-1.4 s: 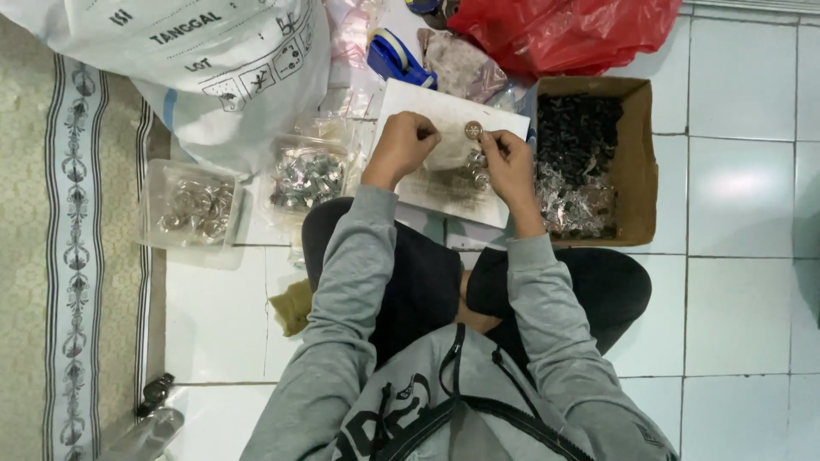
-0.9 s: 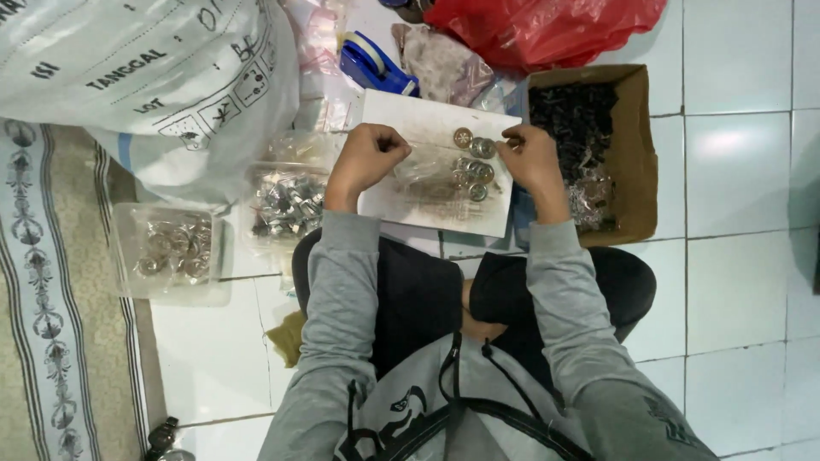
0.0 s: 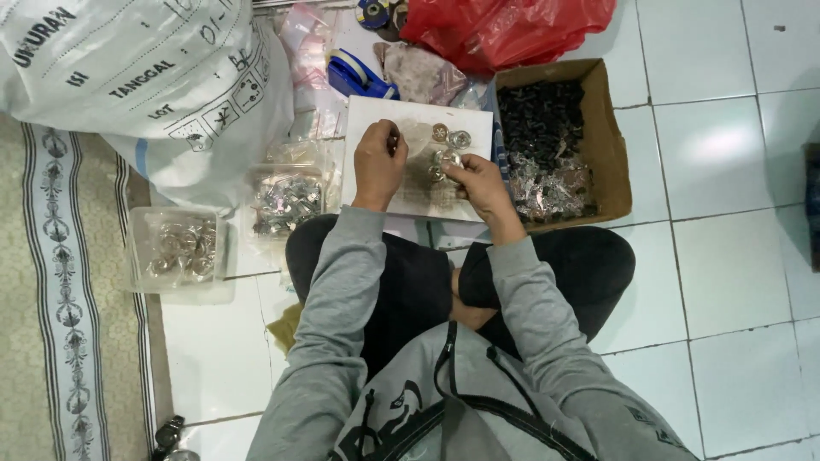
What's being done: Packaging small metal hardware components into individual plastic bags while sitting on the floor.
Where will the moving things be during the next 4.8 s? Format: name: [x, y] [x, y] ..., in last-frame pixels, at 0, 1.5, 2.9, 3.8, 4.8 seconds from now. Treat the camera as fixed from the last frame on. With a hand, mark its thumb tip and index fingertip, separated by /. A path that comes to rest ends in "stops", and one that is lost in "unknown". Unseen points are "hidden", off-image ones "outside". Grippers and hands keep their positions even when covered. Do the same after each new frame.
bronze round metal piece: [439, 132] [439, 132] [439, 132] [409, 137] hidden
right hand: [440, 167]/[450, 170] [437, 172]/[446, 165] [447, 151]/[457, 137] [409, 148]/[408, 140] [431, 145]/[432, 140]

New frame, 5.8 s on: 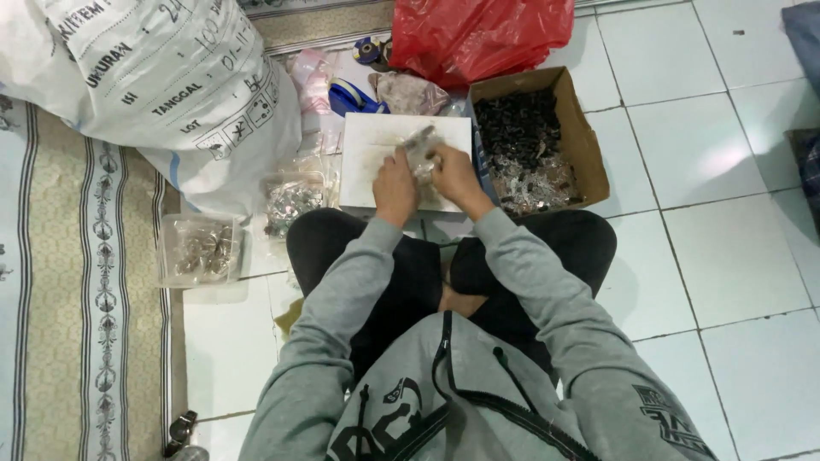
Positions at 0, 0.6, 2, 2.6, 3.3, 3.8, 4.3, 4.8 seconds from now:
small clear plastic bag: [420, 151] [414, 164] [417, 172] [414, 176] [407, 163] [406, 155] [401, 159] [390, 159]
left hand: [410, 179]/[399, 151] [431, 230]/[422, 170] [414, 241]/[408, 222] [409, 219]/[413, 200] [400, 169]/[397, 179] [425, 196]/[415, 165] [442, 212]/[426, 173] [438, 215]/[423, 170]
right hand: [440, 165]/[427, 158] [442, 218]/[438, 214] [430, 231]/[419, 189] [437, 211]/[427, 197] [421, 157]/[426, 174] [417, 159]/[428, 167] [385, 117]/[391, 113] [354, 101]/[359, 103]

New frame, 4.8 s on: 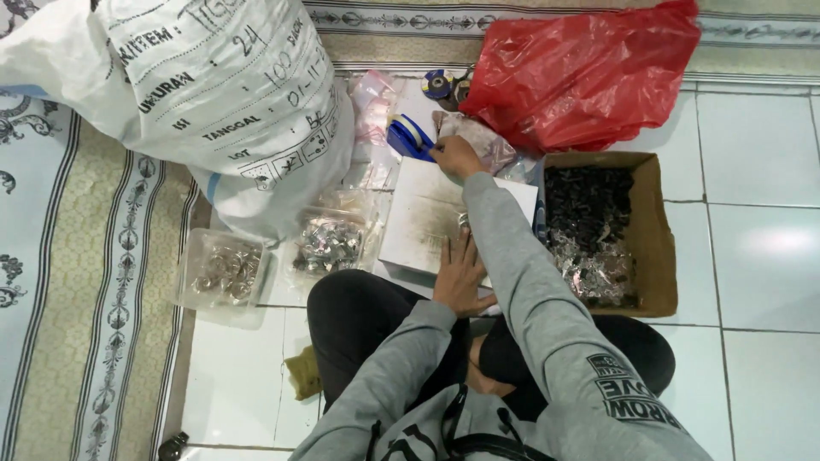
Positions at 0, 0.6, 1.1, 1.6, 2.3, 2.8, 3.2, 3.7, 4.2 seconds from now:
small clear plastic bag: [461, 224] [463, 221] [468, 221] [479, 227] [482, 224] [482, 222] [487, 231] [492, 232] [488, 239]
left hand: [502, 294]/[495, 244] [498, 290]/[488, 249] [500, 292]/[492, 248] [502, 295]/[499, 243] [506, 295]/[501, 247] [504, 296]/[500, 247] [499, 277]/[495, 242] [460, 220]/[468, 214] [462, 224]/[473, 221]
right hand: [431, 152]/[435, 151] [431, 149]/[444, 147] [445, 163]/[457, 160] [489, 173]/[491, 164] [485, 231]/[497, 223] [488, 228]/[504, 227] [528, 223]/[530, 229] [517, 234]/[511, 226] [513, 231]/[518, 229]

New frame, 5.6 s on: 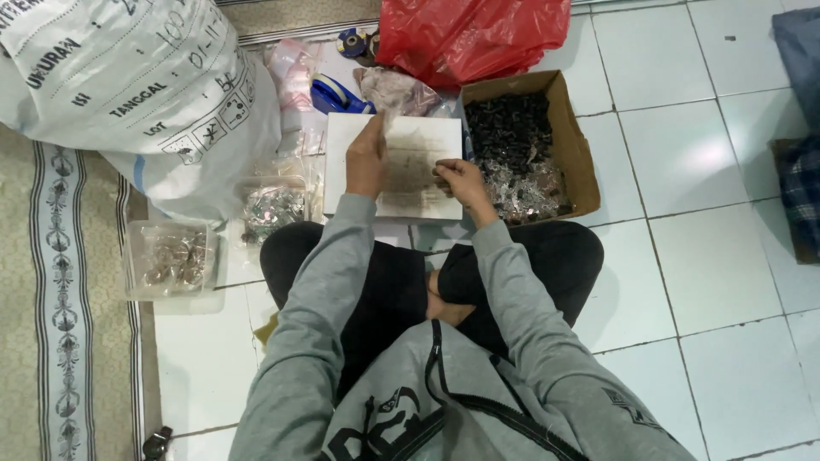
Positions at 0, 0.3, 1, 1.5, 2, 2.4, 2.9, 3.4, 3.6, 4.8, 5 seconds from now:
small clear plastic bag: [405, 160] [406, 164] [394, 162] [393, 150] [396, 160] [395, 159] [393, 158] [388, 154] [385, 152] [395, 160] [397, 161]
left hand: [382, 136]/[383, 115] [414, 185]/[400, 148] [384, 160]/[379, 156] [405, 180]/[396, 152] [407, 184]/[402, 155] [405, 182]/[399, 149] [404, 182]/[399, 149] [407, 182]/[402, 150] [408, 180]/[402, 153] [412, 184]/[405, 157] [413, 185]/[407, 160]
right hand: [435, 168]/[437, 165] [435, 166]/[435, 158] [400, 156]/[406, 158] [402, 152]/[412, 149] [378, 105]/[381, 99] [360, 104]/[363, 101] [370, 105]/[377, 105] [383, 114]/[393, 110] [385, 110]/[390, 109] [397, 152]/[410, 144] [401, 152]/[414, 143]

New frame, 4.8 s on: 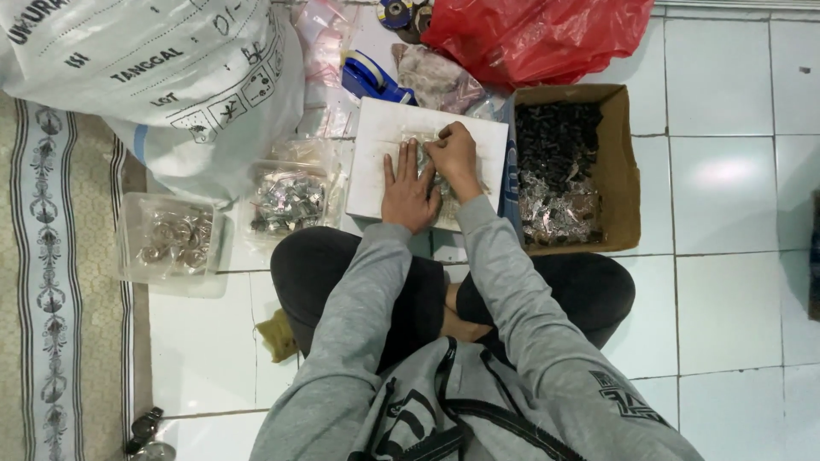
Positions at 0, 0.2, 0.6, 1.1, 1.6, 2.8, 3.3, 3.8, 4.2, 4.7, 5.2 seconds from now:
small clear plastic bag: [424, 156] [425, 156] [428, 156] [437, 168] [437, 157] [447, 178] [446, 171] [434, 160] [379, 172] [276, 201] [211, 232]
left hand: [439, 186]/[436, 155] [439, 186]/[437, 158] [441, 191]/[443, 164] [439, 204]/[442, 155] [424, 140]/[415, 132] [453, 168]/[443, 160] [423, 157]/[429, 158] [418, 169]/[418, 159] [336, 185]/[346, 174] [229, 224]/[247, 207] [171, 255]/[188, 239]
right hand: [427, 146]/[442, 139] [430, 146]/[446, 138] [428, 150]/[456, 138] [475, 141]/[486, 141] [485, 144]/[478, 140] [457, 163]/[461, 164] [463, 151]/[464, 161] [452, 156]/[454, 150] [400, 165]/[397, 159] [291, 194]/[292, 193] [229, 234]/[228, 230]

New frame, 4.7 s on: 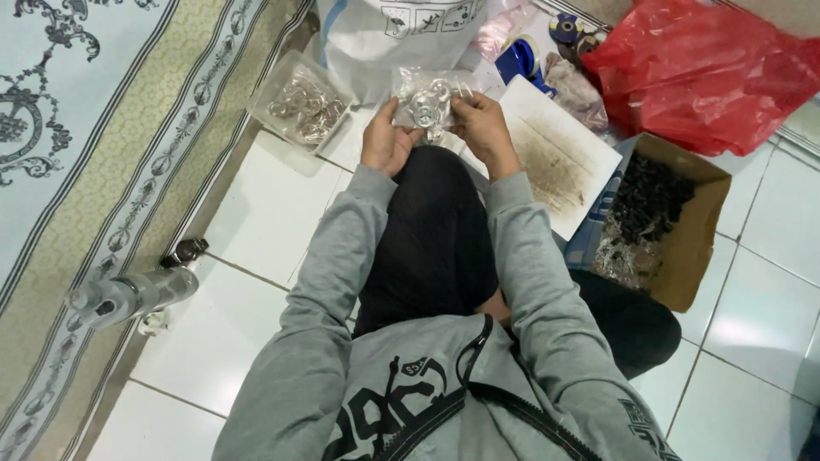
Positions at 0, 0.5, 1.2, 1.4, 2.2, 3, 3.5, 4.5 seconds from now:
small clear plastic bag: [428, 102] [356, 104] [316, 115] [320, 121] [343, 100] stops
clear plastic tub of metal rings: [301, 104] [301, 104] [301, 104] [301, 104] [326, 116] [362, 96] [394, 89] [394, 89]
left hand: [393, 95]/[403, 95] [320, 102]/[334, 101] [286, 110]/[292, 113] [290, 114]/[294, 114] [309, 146]/[285, 127] [431, 118]/[421, 92] [518, 169]/[523, 153] [525, 140]/[533, 122]
right hand: [453, 97]/[450, 99] [377, 109]/[376, 107] [344, 114]/[343, 109] [346, 122]/[345, 112] [376, 122]/[372, 121] [517, 170]/[514, 163] [546, 192]/[540, 184] [638, 255]/[643, 247]

